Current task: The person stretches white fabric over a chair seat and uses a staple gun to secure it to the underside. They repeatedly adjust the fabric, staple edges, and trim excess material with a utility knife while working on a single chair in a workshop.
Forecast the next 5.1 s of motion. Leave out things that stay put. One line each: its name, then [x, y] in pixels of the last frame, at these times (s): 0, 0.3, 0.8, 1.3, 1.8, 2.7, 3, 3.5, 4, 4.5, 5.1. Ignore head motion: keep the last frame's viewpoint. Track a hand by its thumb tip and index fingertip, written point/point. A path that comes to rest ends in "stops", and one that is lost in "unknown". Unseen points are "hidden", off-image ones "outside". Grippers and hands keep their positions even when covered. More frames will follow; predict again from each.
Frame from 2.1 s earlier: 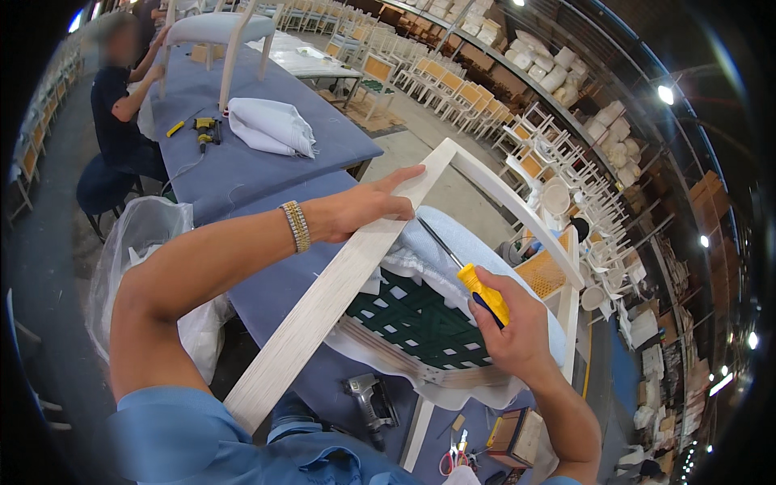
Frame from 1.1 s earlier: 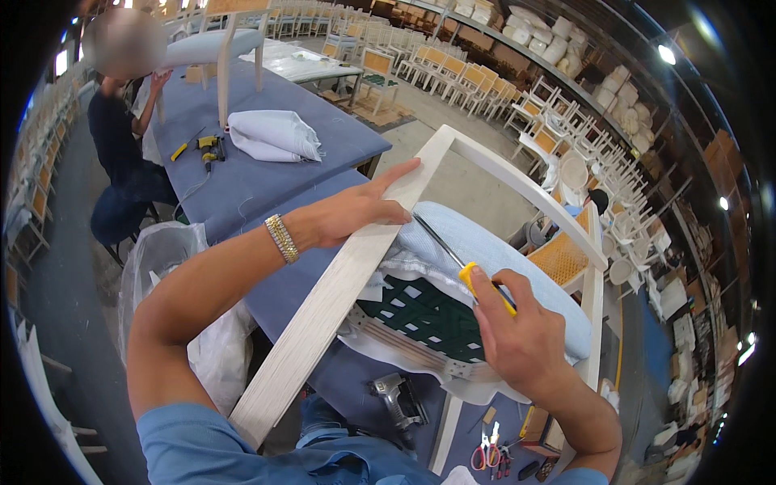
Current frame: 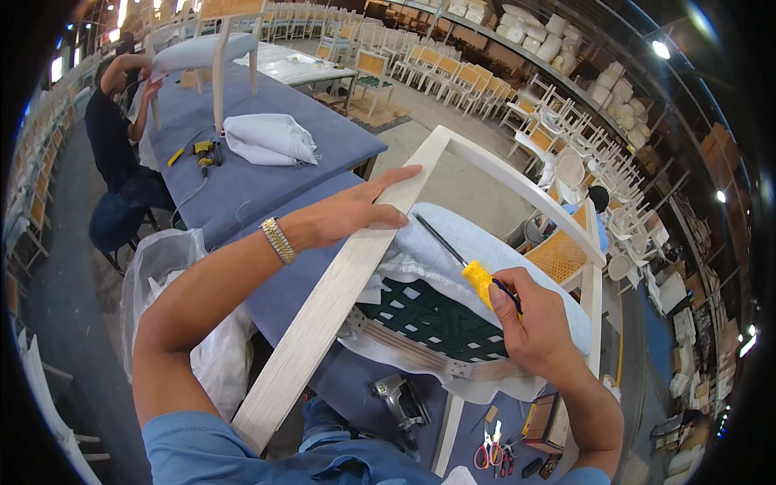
white wooden armchair with pale blue seat: [458, 285] [458, 284] [464, 289] [471, 287] [466, 296] [466, 296] [473, 296] [471, 293] [471, 291] [469, 294] [475, 291]
yellow-handled screwdriver: [473, 272] [468, 274] [460, 279] [449, 287] [568, 292] [630, 317] [624, 361] [617, 361] [620, 364] [612, 371] [608, 369]
left hand: [410, 219]/[420, 172] [420, 220]/[426, 202] [414, 212]/[413, 200] [415, 204]/[419, 187] [416, 159]/[412, 161] [445, 168]/[479, 124] [557, 327]/[565, 287] [583, 317]/[561, 309] [575, 319]/[562, 301] [578, 322]/[566, 303] [580, 325]/[568, 305]
right hand: [495, 296]/[497, 282] [495, 287]/[485, 299] [482, 287]/[460, 303] [467, 293]/[438, 308] [562, 319]/[567, 286] [638, 345]/[641, 320] [622, 383]/[636, 356] [615, 384]/[626, 361] [619, 386]/[627, 366] [609, 389]/[618, 377] [611, 384]/[610, 375]

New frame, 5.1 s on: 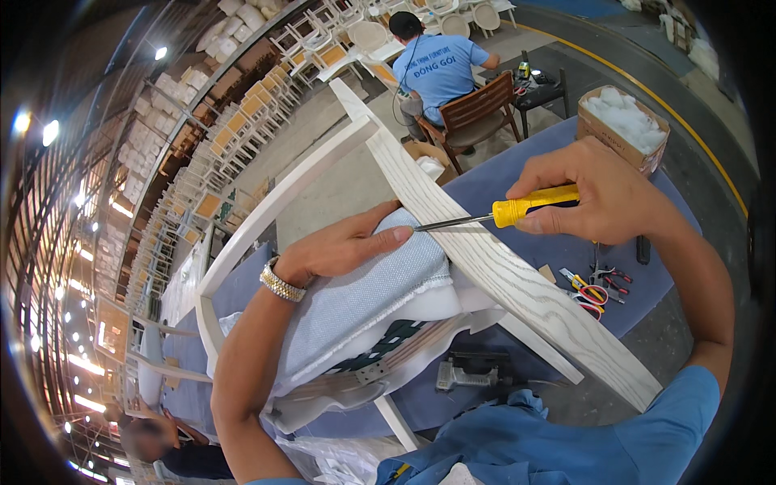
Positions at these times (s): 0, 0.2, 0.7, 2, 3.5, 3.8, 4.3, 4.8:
white wooden armchair with pale blue seat: [358, 297] [358, 298] [357, 297] [364, 293] [362, 320] stops
yellow-handled screwdriver: [503, 213] [503, 206] [500, 198] [504, 199] hidden [587, 281] [542, 303] [542, 303]
left hand: [408, 232]/[404, 203] [408, 232]/[406, 203] [404, 231]/[401, 205] [410, 231]/[407, 209] [274, 285]/[272, 288] [280, 298]/[279, 301] [344, 371]/[346, 366] outside
right hand: [530, 225]/[523, 202] [532, 213]/[526, 199] [532, 212]/[518, 182] [527, 217]/[531, 186] unknown

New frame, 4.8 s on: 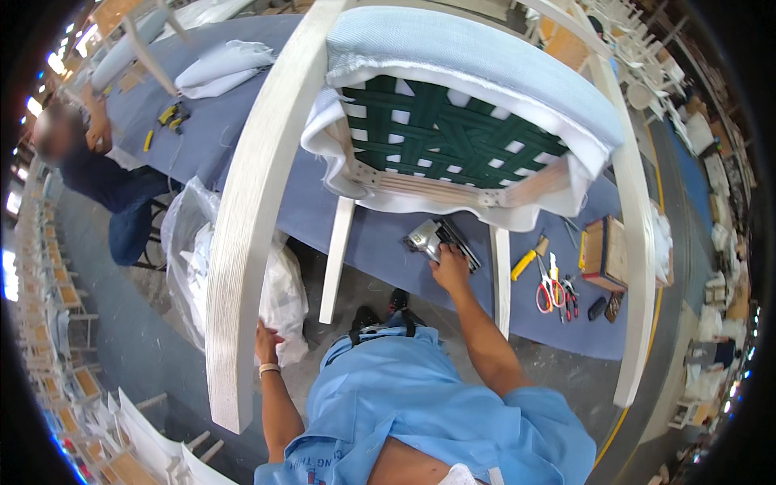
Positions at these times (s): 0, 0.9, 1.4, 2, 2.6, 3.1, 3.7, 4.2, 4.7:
white wooden armchair with pale blue seat: [455, 115] [455, 115] [455, 115] [455, 115] [464, 119] [477, 115] [552, 128] [561, 128] [556, 114]
silver pneumatic staple gun: [441, 244] [528, 298] [534, 295] [544, 278] stops
left hand: [264, 318]/[277, 331] [324, 326]/[328, 329] [405, 312]/[406, 315] [362, 333]/[361, 334] [315, 305]/[320, 309] [339, 277]/[344, 293] [355, 283]/[348, 291] [381, 197]/[350, 174] [369, 172]/[341, 132]
right hand: [433, 264]/[441, 247] [514, 301]/[518, 298] [508, 294]/[520, 290] [555, 293]/[557, 288] [686, 378]/[700, 356] [644, 301]/[665, 281] [656, 306]/[658, 304] [649, 319]/[652, 314] [634, 318]/[634, 317]

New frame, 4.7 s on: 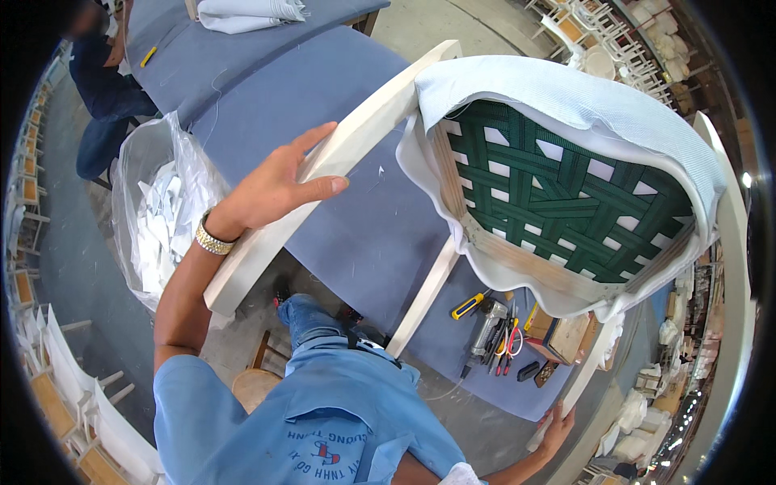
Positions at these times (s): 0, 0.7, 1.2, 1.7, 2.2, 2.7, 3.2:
white wooden armchair with pale blue seat: [558, 182] [558, 177] [560, 218] [567, 240] [551, 245] [558, 262] [574, 270]
left hand: [343, 188]/[331, 126] [443, 225]/[373, 112] [602, 307]/[561, 154] [641, 357]/[618, 241] [522, 314]/[519, 234] [418, 216]/[421, 186] [378, 296]/[396, 269]
right hand: [560, 401]/[560, 399] [553, 382]/[554, 379] [520, 377]/[517, 378] [561, 331]/[562, 316] [686, 152]/[685, 118] [603, 125]/[613, 110] [601, 131]/[603, 120]

